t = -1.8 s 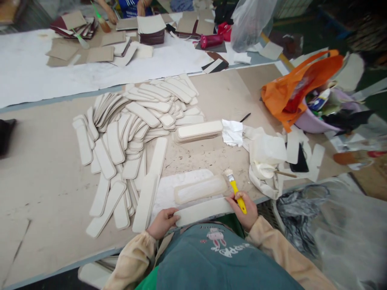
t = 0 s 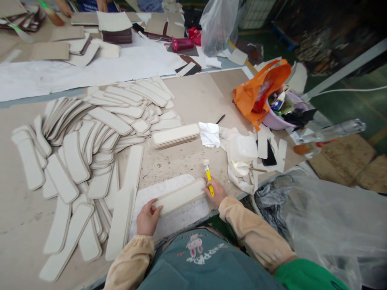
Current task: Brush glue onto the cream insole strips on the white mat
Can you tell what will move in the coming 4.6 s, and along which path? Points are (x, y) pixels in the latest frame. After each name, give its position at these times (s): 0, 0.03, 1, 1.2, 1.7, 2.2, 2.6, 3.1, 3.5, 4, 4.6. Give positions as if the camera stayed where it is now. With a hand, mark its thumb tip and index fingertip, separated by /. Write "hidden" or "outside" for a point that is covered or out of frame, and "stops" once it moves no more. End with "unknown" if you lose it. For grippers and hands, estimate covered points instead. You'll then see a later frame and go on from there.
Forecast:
yellow-handled glue brush: (209, 177) (209, 177) (207, 174) (206, 175) (207, 170) (202, 159) (202, 153) (209, 150) (213, 151) (219, 150) (223, 148)
cream insole strip: (180, 197) (179, 197) (181, 198) (180, 197) (185, 192) (184, 199) (184, 196) (190, 189) (192, 190) (195, 192) (196, 186)
left hand: (161, 205)/(157, 200) (161, 205)/(157, 200) (161, 206)/(158, 199) (161, 206)/(157, 198) (180, 198)/(181, 191) (182, 199)/(185, 197) (184, 195)/(185, 194) (180, 204)/(191, 204) (183, 212)/(191, 209) (186, 215)/(193, 213) (184, 207)/(189, 205)
right hand: (205, 189)/(206, 188) (206, 188)/(207, 187) (204, 186)/(206, 183) (204, 186)/(207, 183) (201, 181)/(212, 177) (197, 169)/(207, 163) (195, 164)/(205, 159) (202, 157)/(213, 153) (205, 156)/(215, 153) (209, 157)/(220, 153) (214, 153)/(224, 150)

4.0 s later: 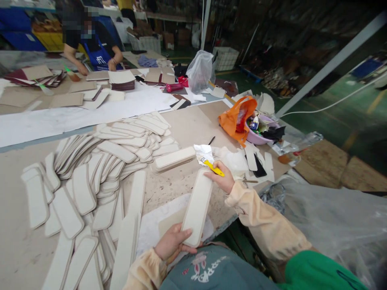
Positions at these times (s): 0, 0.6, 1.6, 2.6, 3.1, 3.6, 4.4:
yellow-handled glue brush: (213, 168) (216, 166) (197, 143) (197, 214) (176, 231) (197, 215) (179, 234)
cream insole strip: (198, 207) (198, 202) (175, 154) (175, 158) stops
left hand: (192, 230)/(198, 230) (190, 223)/(193, 223) (160, 157)/(155, 161) (173, 243)/(161, 221) stops
right hand: (206, 174)/(214, 170) (210, 170)/(217, 167) (192, 146)/(197, 146) (198, 217)/(195, 216) (177, 234)/(174, 232) (197, 217)/(195, 216) (180, 237)/(177, 238)

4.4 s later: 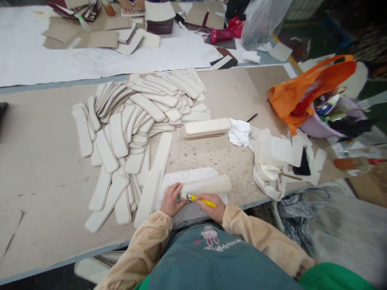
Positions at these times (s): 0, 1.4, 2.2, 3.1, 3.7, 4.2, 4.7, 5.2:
yellow-handled glue brush: (199, 200) (202, 202) (218, 200) (231, 199) (241, 192) (225, 197) (221, 197) (226, 192)
cream insole strip: (148, 197) (148, 197) (148, 197) (148, 197) (148, 197) (148, 197) (148, 197) (149, 188)
left hand: (187, 202)/(183, 184) (187, 200)/(183, 185) (188, 200)/(184, 184) (188, 199)/(184, 184) (188, 199)/(184, 184) (188, 200)/(184, 184) (185, 203)/(175, 184) (149, 196)/(141, 193)
right hand: (200, 202)/(197, 202) (201, 203)/(197, 202) (215, 201)/(211, 199) (228, 201)/(226, 199) (238, 195)/(234, 191) (224, 199)/(219, 194) (220, 203)/(215, 198) (225, 198)/(222, 192)

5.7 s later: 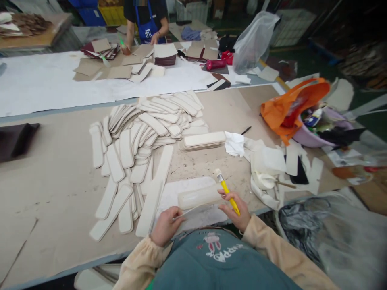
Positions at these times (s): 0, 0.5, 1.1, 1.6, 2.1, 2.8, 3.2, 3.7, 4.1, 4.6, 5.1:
yellow-handled glue brush: (227, 192) (239, 197) (232, 185) (232, 184) (232, 183) (229, 183) (206, 199) (231, 182) (231, 181) (229, 180) (243, 154)
cream insole strip: (201, 208) (207, 212) (204, 196) (203, 196) (202, 195) (201, 196) (203, 197) (202, 196) (202, 196) (201, 196) (215, 186)
left hand: (184, 216)/(180, 219) (186, 218)/(183, 220) (183, 200)/(178, 197) (184, 200)/(179, 197) (184, 199)/(180, 196) (184, 199)/(180, 196) (185, 199)/(180, 196) (185, 199)/(180, 196) (184, 199)/(180, 196) (189, 199)/(185, 187) (215, 190)/(216, 191)
right hand: (221, 206)/(226, 201) (233, 203)/(239, 204) (227, 190)/(230, 191) (227, 190)/(229, 190) (227, 191)/(229, 189) (224, 191)/(224, 190) (205, 209)/(205, 204) (227, 190)/(229, 188) (227, 190)/(229, 188) (222, 192)/(230, 188) (233, 158)/(242, 155)

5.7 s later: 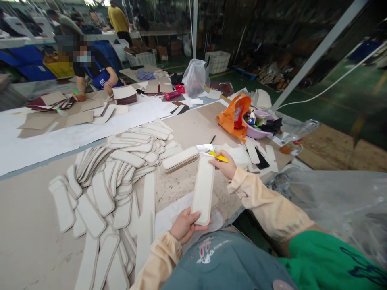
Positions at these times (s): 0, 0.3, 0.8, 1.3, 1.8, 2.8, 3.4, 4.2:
yellow-handled glue brush: (216, 155) (218, 157) (215, 153) (204, 144) (203, 146) (262, 180) (260, 178) hidden
cream insole strip: (203, 190) (204, 190) (200, 186) (182, 161) (181, 158) stops
left hand: (202, 213)/(205, 208) (203, 213)/(206, 209) (199, 206)/(201, 204) (171, 168)/(168, 171) (165, 160)/(160, 160) (181, 232)/(176, 215) (181, 231)/(176, 215) (183, 234)/(176, 216)
right hand: (211, 161)/(218, 157) (212, 162)/(218, 158) (209, 158)/(214, 156) (199, 148)/(203, 148) (198, 149)/(201, 148) (258, 175)/(256, 180) (258, 173)/(254, 178) unknown

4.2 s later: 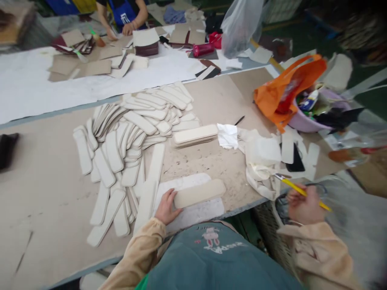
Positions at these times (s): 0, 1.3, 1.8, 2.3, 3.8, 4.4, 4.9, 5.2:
yellow-handled glue brush: hidden (208, 198) (232, 192) (192, 207) (209, 203) (203, 199) (236, 193) (230, 202)

